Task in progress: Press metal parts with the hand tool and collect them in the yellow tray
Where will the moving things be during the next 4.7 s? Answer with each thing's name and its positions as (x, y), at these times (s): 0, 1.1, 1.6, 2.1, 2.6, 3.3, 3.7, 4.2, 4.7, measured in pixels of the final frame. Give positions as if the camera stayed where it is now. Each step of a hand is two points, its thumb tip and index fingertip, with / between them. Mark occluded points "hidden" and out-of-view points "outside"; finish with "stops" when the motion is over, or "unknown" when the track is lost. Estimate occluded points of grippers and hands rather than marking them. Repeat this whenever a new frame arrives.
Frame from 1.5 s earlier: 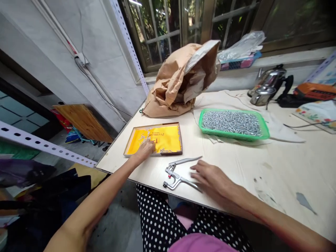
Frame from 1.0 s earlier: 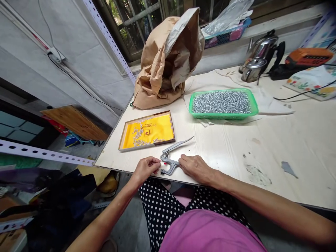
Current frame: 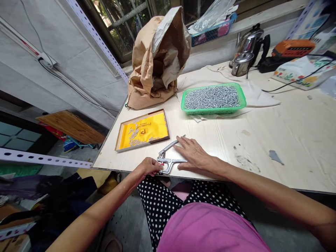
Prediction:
silver hand press pliers: (170, 160) (176, 158) (181, 155) (168, 150) (164, 158) (168, 157) stops
small metal pin: hidden hidden hidden hidden hidden hidden hidden (154, 143) (160, 161)
left hand: (167, 168)/(161, 170) (175, 159)/(177, 146) (181, 158)/(179, 156) (183, 163)/(184, 154) (190, 175)/(188, 161) (147, 139)/(149, 142) (150, 137)/(150, 140) (155, 146)/(156, 146) (162, 161)/(161, 164)
right hand: (179, 167)/(175, 148) (180, 167)/(184, 148) (184, 157)/(186, 155) (184, 145)/(185, 144) (167, 156)/(166, 155) (188, 92)/(186, 91) (174, 155)/(178, 153) (178, 160)/(177, 160) (178, 160)/(177, 161)

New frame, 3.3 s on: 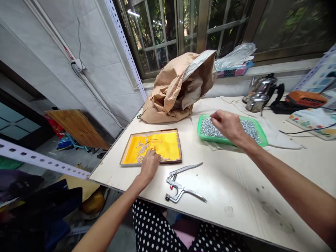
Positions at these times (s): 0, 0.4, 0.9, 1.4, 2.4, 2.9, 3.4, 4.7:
small metal pin: hidden hidden (168, 166) (171, 189) (170, 193) (170, 193) (171, 195) (172, 197)
left hand: (158, 158)/(159, 161) (160, 155)/(159, 159) (170, 170)/(168, 169) (173, 189)/(170, 192) (172, 194)/(167, 197) (174, 196)/(166, 198) (176, 198)/(167, 200) (178, 199)/(168, 199)
right hand: (212, 119)/(209, 118) (190, 186)/(193, 183) (191, 191)/(190, 190) (191, 192)/(189, 192) (191, 192)/(189, 193) (191, 193)/(189, 194) (195, 201)/(189, 168) (195, 201)/(192, 173)

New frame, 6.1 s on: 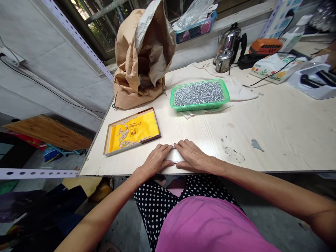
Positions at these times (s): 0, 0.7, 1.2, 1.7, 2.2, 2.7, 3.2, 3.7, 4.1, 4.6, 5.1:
silver hand press pliers: (172, 157) (175, 153) (175, 151) (161, 155) (162, 154) (158, 155) (161, 158) stops
small metal pin: hidden hidden hidden hidden hidden hidden hidden (144, 139) (149, 161) (153, 163) (152, 164)
left hand: (174, 162)/(175, 149) (179, 156)/(174, 154) (179, 152)/(174, 153) (187, 171)/(185, 158) (187, 173)/(184, 161) (169, 161)/(172, 153) (139, 140)/(142, 141) (142, 142)/(145, 140) (151, 160)/(151, 162) (154, 162)/(153, 166) (156, 166)/(151, 169)
right hand: (177, 165)/(175, 149) (179, 156)/(180, 153) (177, 150)/(179, 152) (180, 141)/(180, 140) (152, 165)/(155, 165) (155, 114)/(152, 114) (173, 124)/(171, 124) (170, 160)/(171, 160) stops

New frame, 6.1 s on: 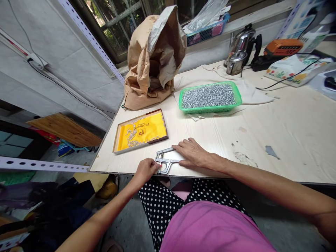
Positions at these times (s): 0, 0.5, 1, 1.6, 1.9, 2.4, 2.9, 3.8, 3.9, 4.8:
silver hand press pliers: (169, 160) (176, 157) (179, 155) (174, 153) (164, 159) stops
left hand: (160, 165)/(157, 169) (176, 164)/(179, 149) (181, 159)/(178, 155) (180, 159)/(177, 148) (191, 173)/(189, 160) (184, 173)/(189, 165) unknown
right hand: (180, 162)/(174, 149) (184, 166)/(181, 150) (184, 158)/(185, 154) (182, 160)/(179, 144) (182, 140)/(182, 141) (156, 169)/(160, 169) (143, 153)/(143, 155) (175, 160)/(176, 161) stops

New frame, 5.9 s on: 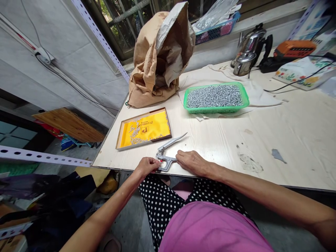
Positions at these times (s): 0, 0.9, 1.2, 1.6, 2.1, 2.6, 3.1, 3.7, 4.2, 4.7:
silver hand press pliers: (169, 157) (169, 158) (169, 158) (170, 158) (179, 156) (180, 153) (177, 151) (171, 152) (168, 157) (166, 156)
left hand: (164, 164)/(160, 167) (165, 166)/(159, 169) (165, 166)/(159, 169) (163, 165)/(158, 170) (180, 163)/(181, 146) (184, 156)/(180, 153) (183, 155)/(180, 150) (173, 155)/(172, 143) (161, 163)/(158, 167) (152, 154)/(150, 160)
right hand: (179, 160)/(180, 162) (180, 166)/(175, 141) (181, 162)/(176, 143) (182, 163)/(179, 148) (184, 166)/(181, 150) (183, 155)/(186, 155) (182, 154)/(182, 150) (181, 163)/(178, 146) (181, 161)/(179, 152) (184, 151)/(185, 152)

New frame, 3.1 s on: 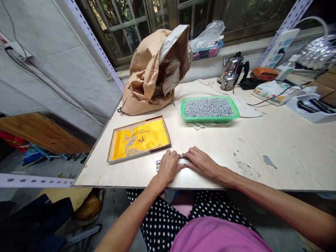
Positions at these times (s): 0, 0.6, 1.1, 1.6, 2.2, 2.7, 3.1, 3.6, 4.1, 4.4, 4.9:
silver hand press pliers: (178, 161) (173, 162) (170, 168) (167, 166) stops
small metal pin: hidden hidden hidden hidden hidden hidden hidden (157, 145) (160, 173) stops
left hand: (186, 165)/(181, 160) (176, 166)/(174, 153) (162, 175)/(158, 180) (153, 165)/(150, 173) (156, 115)/(156, 115) (157, 145)/(160, 144) (153, 142)/(152, 141) (156, 146)/(157, 147) (164, 172)/(159, 175) (164, 172)/(159, 178) (166, 175)/(159, 180)
right hand: (185, 164)/(184, 159) (184, 174)/(180, 156) (184, 172)/(180, 162) (185, 161)/(187, 162) (185, 161)/(187, 162) (184, 162)/(184, 162) (185, 162)/(184, 162) (185, 162)/(184, 160) (177, 162)/(179, 165) stops

